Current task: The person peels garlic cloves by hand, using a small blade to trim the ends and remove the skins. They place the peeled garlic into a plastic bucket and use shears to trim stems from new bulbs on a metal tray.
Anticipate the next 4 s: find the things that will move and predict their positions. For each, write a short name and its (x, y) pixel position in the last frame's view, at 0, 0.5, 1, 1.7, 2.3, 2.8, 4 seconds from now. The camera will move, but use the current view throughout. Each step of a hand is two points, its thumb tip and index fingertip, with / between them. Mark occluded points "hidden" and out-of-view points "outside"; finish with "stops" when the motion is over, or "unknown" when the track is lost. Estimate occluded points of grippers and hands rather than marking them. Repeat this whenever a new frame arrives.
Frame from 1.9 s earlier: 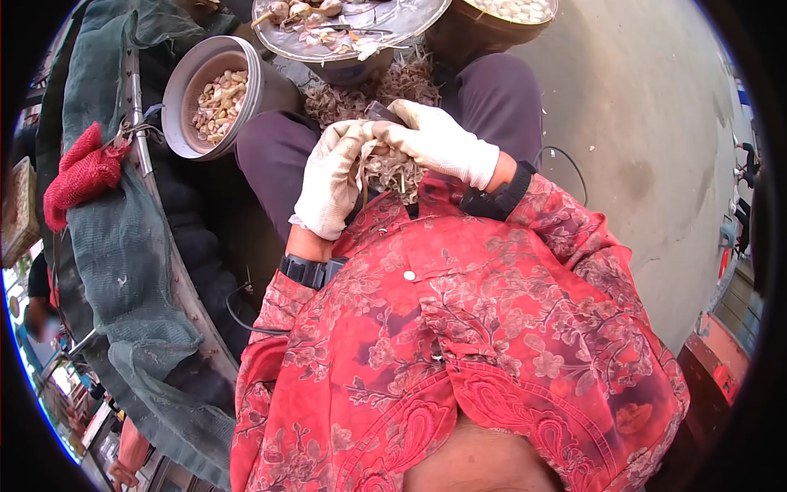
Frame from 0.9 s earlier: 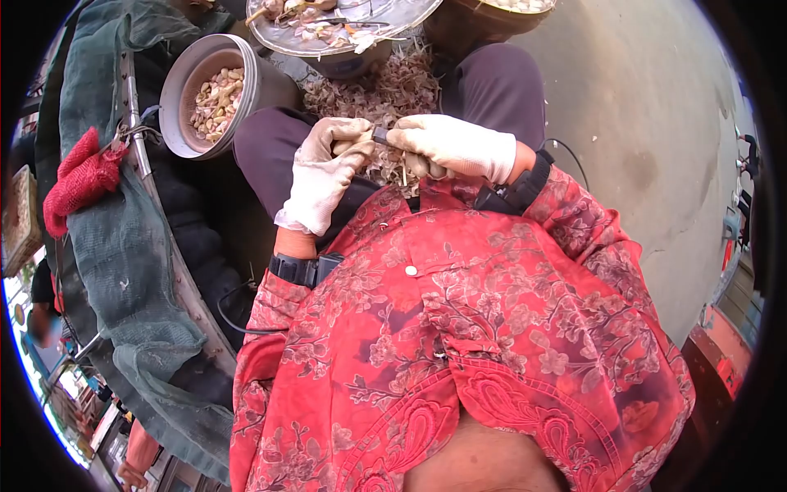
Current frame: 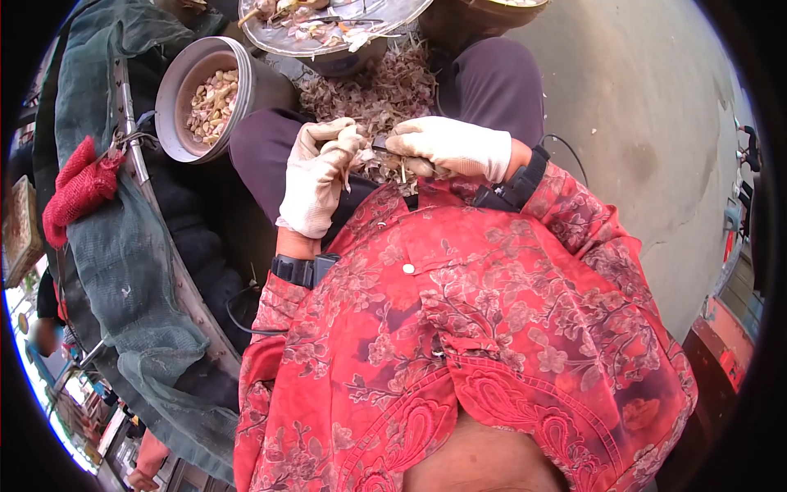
small dark blade: (381, 143) (376, 135) (375, 140) (378, 142) (374, 139) (374, 137) (370, 155)
left hand: (352, 142)/(344, 124) (358, 143)/(352, 123) (359, 138)/(353, 124) (342, 132)/(349, 124) (350, 142)/(358, 133) (345, 132)/(363, 130) (340, 129)/(360, 144)
right hand: (392, 145)/(401, 166) (387, 136)/(399, 162) (388, 141)/(396, 169) (388, 147)/(396, 164) (386, 143)/(392, 163) (384, 142)/(392, 157) (381, 159)/(389, 172)

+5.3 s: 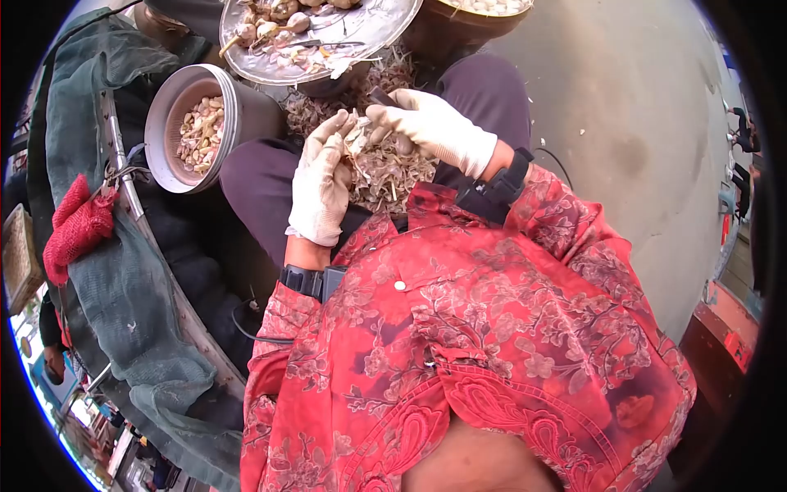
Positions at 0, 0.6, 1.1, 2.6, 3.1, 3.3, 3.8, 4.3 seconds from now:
small dark blade: (385, 100) (365, 132) (378, 135) (356, 161) (358, 165) (371, 158) (367, 146) (369, 149)
bunch of garlic cloves: (355, 133) (351, 155) (351, 169) (346, 161) (342, 166) (340, 169) (353, 160) (362, 169)
left hand: (336, 138)/(343, 114) (345, 142)/(352, 138) (322, 157)/(346, 139) (330, 150)/(354, 141) (327, 148)/(347, 142) (325, 151)/(337, 145) (348, 162)/(353, 159) (363, 166)/(367, 165)
right hand: (370, 112)/(377, 119) (362, 150)/(362, 142) (374, 153)/(378, 163) (364, 165)/(362, 181) (366, 168)/(373, 183) (380, 162)/(386, 173) (361, 165)/(360, 148) (367, 169)/(366, 156)

